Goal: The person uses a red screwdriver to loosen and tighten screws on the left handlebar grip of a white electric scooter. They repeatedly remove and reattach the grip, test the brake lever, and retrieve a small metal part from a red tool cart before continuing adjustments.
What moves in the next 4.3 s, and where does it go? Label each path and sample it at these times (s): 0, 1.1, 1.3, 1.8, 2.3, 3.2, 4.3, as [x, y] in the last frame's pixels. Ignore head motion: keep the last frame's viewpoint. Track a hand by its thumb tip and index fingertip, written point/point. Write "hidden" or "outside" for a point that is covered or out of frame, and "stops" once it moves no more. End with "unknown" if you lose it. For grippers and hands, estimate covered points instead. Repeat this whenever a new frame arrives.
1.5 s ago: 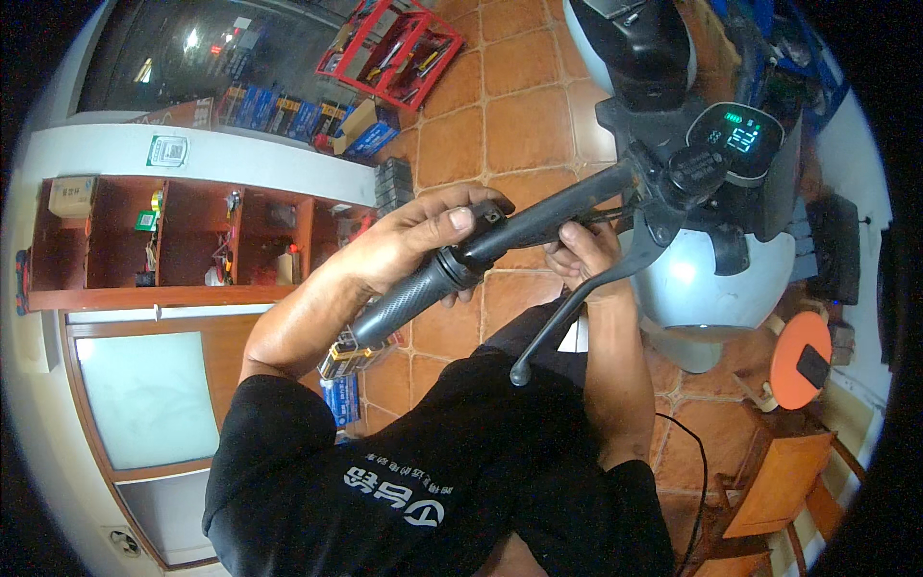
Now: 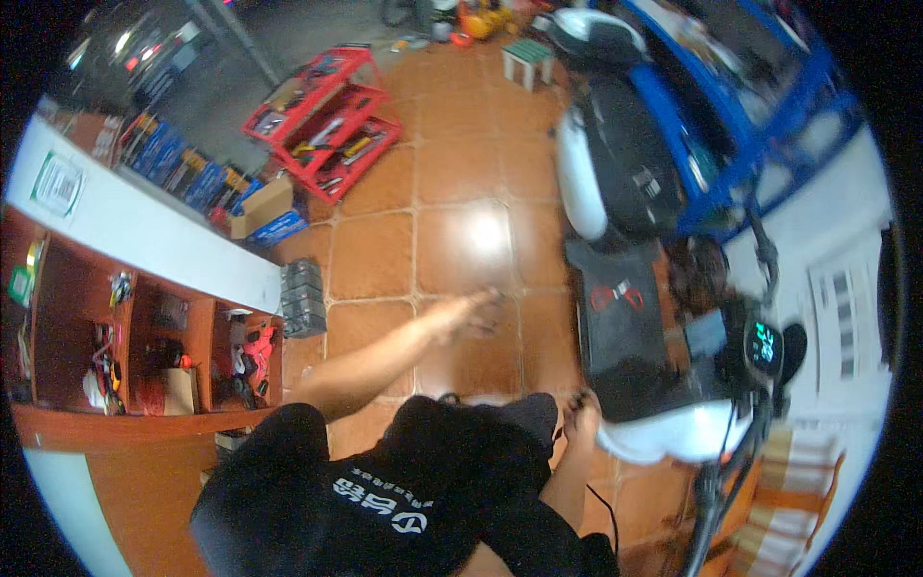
left hand: [492, 288]/[500, 297] [350, 199]/[355, 205] [354, 139]/[357, 145] [371, 122]/[373, 129] [372, 96]/[374, 106] [410, 93]/[408, 94] [596, 87]/[594, 90]
right hand: [583, 392]/[581, 385] [514, 1]/[513, 1] [508, 50]/[507, 54] [496, 55]/[494, 58] [473, 51]/[474, 54] [489, 65]/[491, 65] [437, 98]/[438, 103]

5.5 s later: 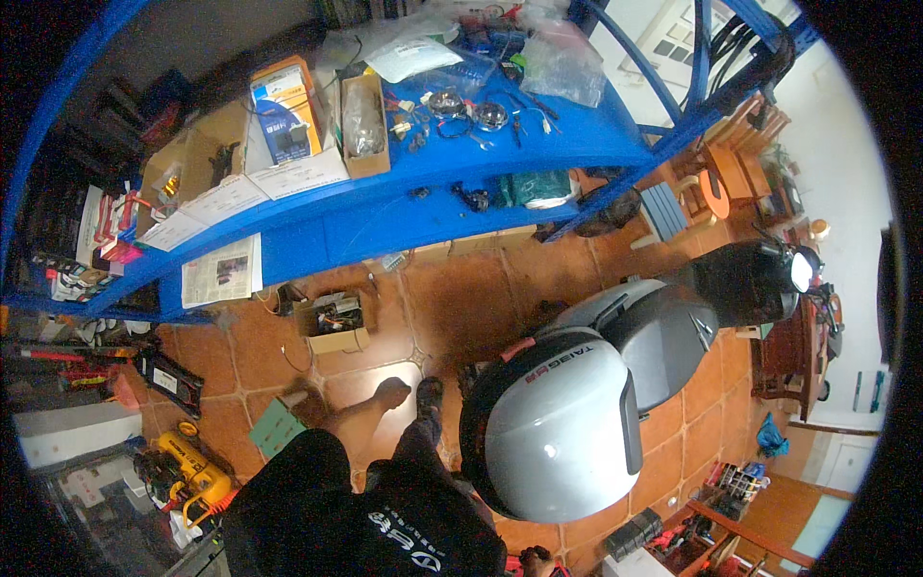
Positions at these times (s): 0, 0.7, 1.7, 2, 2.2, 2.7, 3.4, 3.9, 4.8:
left hand: [412, 386]/[408, 389] [447, 433]/[441, 426] [553, 565]/[551, 559] outside [566, 574]/[564, 565] [598, 554]/[596, 547] [612, 538]/[610, 536] [622, 545]/[621, 542] [597, 537]/[597, 534]
right hand: [529, 550]/[526, 550] outside/[494, 576] outside outside outside outside outside outside outside

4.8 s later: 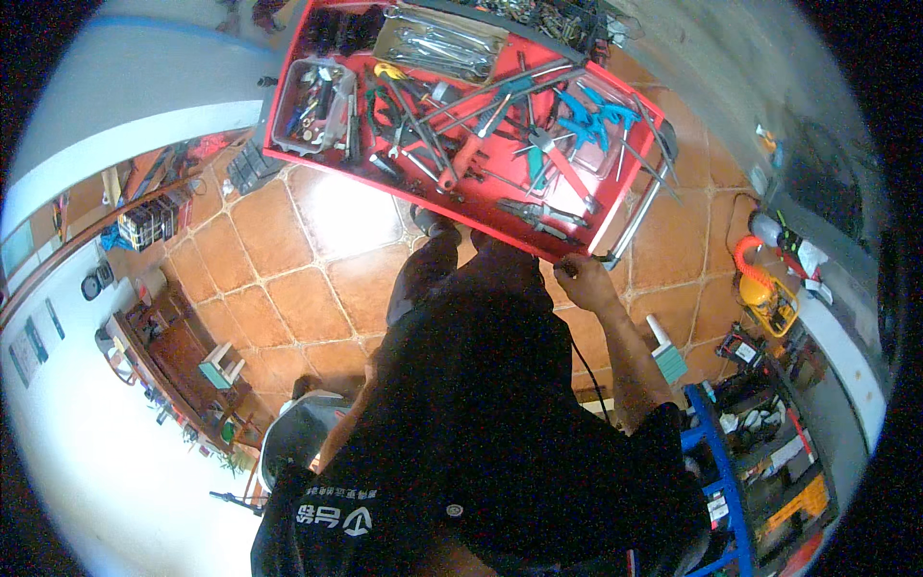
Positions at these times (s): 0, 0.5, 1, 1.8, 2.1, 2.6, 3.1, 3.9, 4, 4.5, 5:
small metal hex key: hidden hidden hidden hidden hidden hidden hidden hidden hidden [318, 102] [353, 77]
left hand: [391, 352]/[392, 353] [393, 354]/[394, 354] [389, 379]/[386, 377] [399, 373]/[397, 371] [376, 355]/[379, 354] [404, 377]/[407, 377] [410, 381]/[414, 381] [408, 376]/[410, 375] [403, 374]/[406, 373] [403, 375]/[407, 374] [395, 381]/[398, 380]
right hand: [557, 271]/[560, 267] [563, 348]/[564, 343] [558, 364]/[558, 359] [587, 333]/[588, 325] [489, 187]/[490, 172] [322, 78]/[321, 68] [334, 61]/[331, 54] [320, 101]/[313, 95] [318, 109]/[307, 101] [323, 99]/[320, 96] [357, 76]/[363, 65]

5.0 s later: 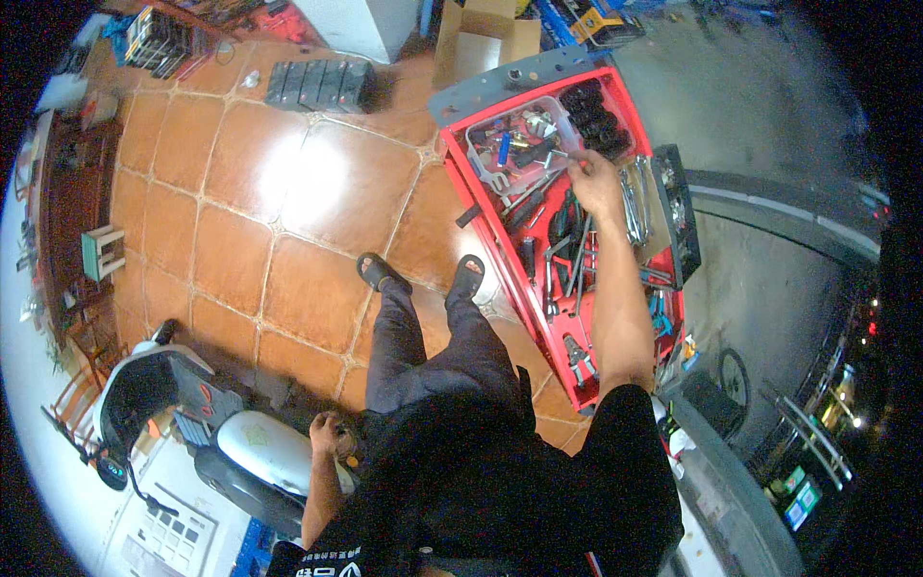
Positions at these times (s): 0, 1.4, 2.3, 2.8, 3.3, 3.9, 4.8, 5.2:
small metal hex key: [560, 154] [447, 241] [109, 266] hidden hidden hidden [86, 381] [93, 409]
left hand: [330, 414]/[333, 413] [225, 319]/[229, 320] [128, 332]/[133, 327] [71, 400]/[72, 394] [63, 418]/[66, 409] [62, 426]/[65, 417] [61, 431]/[70, 429] [65, 434]/[73, 432]
right hand: [569, 162]/[573, 155] [452, 236]/[448, 228] [103, 266]/[107, 258] [39, 345]/[43, 349] [41, 397]/[52, 400] [42, 380]/[48, 402] [84, 379]/[84, 380] [92, 409]/[95, 412]

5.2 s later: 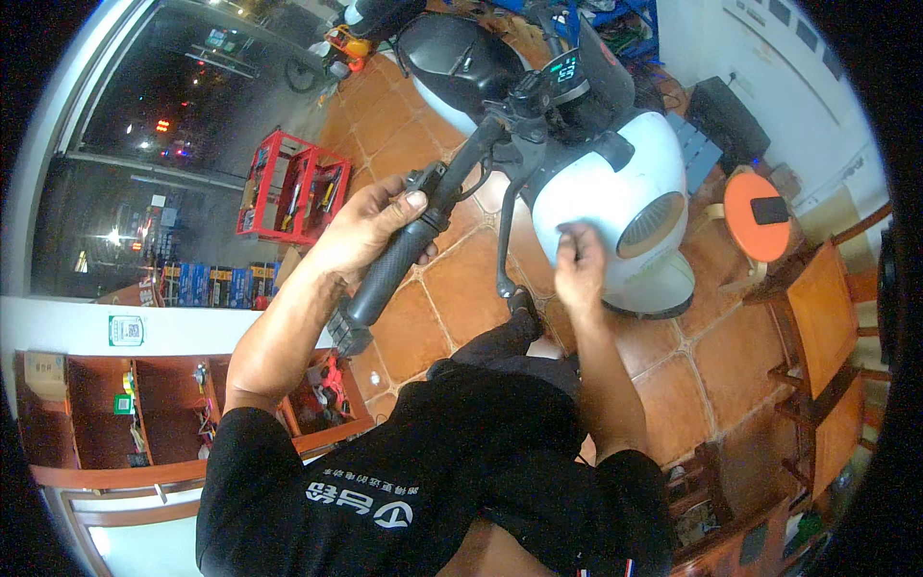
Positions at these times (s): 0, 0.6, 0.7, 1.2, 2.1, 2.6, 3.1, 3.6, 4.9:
black switch housing: [613, 150] [612, 156] [589, 182] [475, 189] [459, 193] [457, 192] [453, 200] [454, 198] [458, 193]
left hand: [422, 194]/[435, 188] [433, 185]/[454, 186] [424, 180]/[452, 190] [431, 162]/[460, 176] [433, 163]/[465, 172] [435, 162]/[464, 169] [430, 158]/[465, 167] [444, 171]/[467, 169] [428, 158]/[469, 164]
right hand: [566, 235]/[564, 224] [609, 174]/[629, 156] [582, 208]/[601, 183] [469, 235]/[492, 190] [458, 238]/[484, 197] [459, 237]/[485, 192] [456, 243]/[481, 200] [456, 243]/[481, 196] [467, 243]/[494, 191]

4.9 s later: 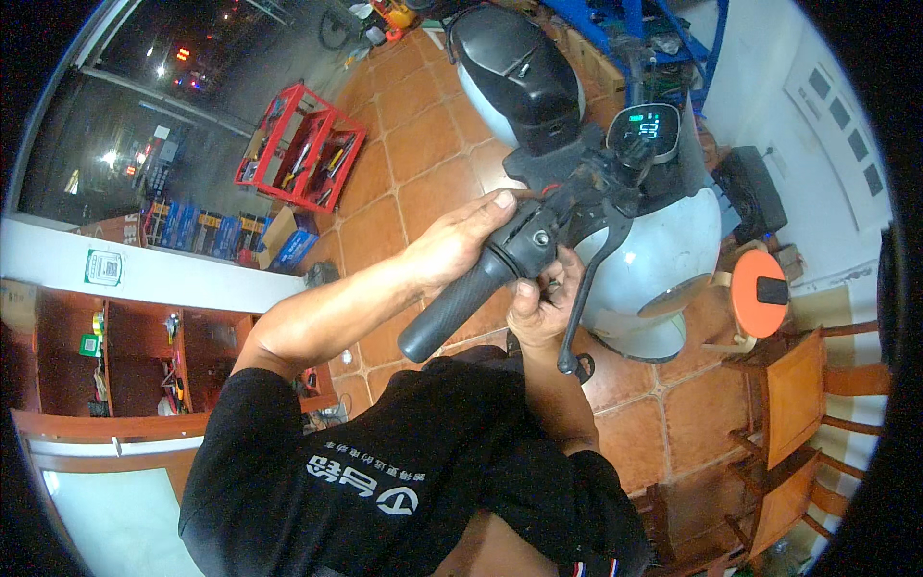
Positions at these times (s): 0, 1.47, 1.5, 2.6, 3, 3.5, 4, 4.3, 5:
black handlebar grip: [454, 303] [454, 308] [455, 306] [456, 304] [453, 305] [447, 303] [466, 289] stops
black switch housing: [531, 239] [528, 243] [529, 245] [524, 241] [521, 239] [519, 230] [524, 217] [530, 231] [537, 237]
left hand: [508, 190]/[538, 202] [540, 243]/[556, 215] [537, 233]/[555, 213] [535, 227]/[547, 203] [536, 225]/[542, 193] [537, 255]/[527, 209] [551, 238]/[541, 197] [541, 196]/[545, 185] [542, 190]/[553, 192]
right hand: [521, 289]/[557, 238] [519, 304]/[551, 231] [519, 303]/[550, 232] [513, 284]/[535, 239] [518, 278]/[538, 235] [518, 271]/[542, 233] [524, 256]/[549, 213] [521, 269]/[546, 211] [513, 286]/[557, 214]

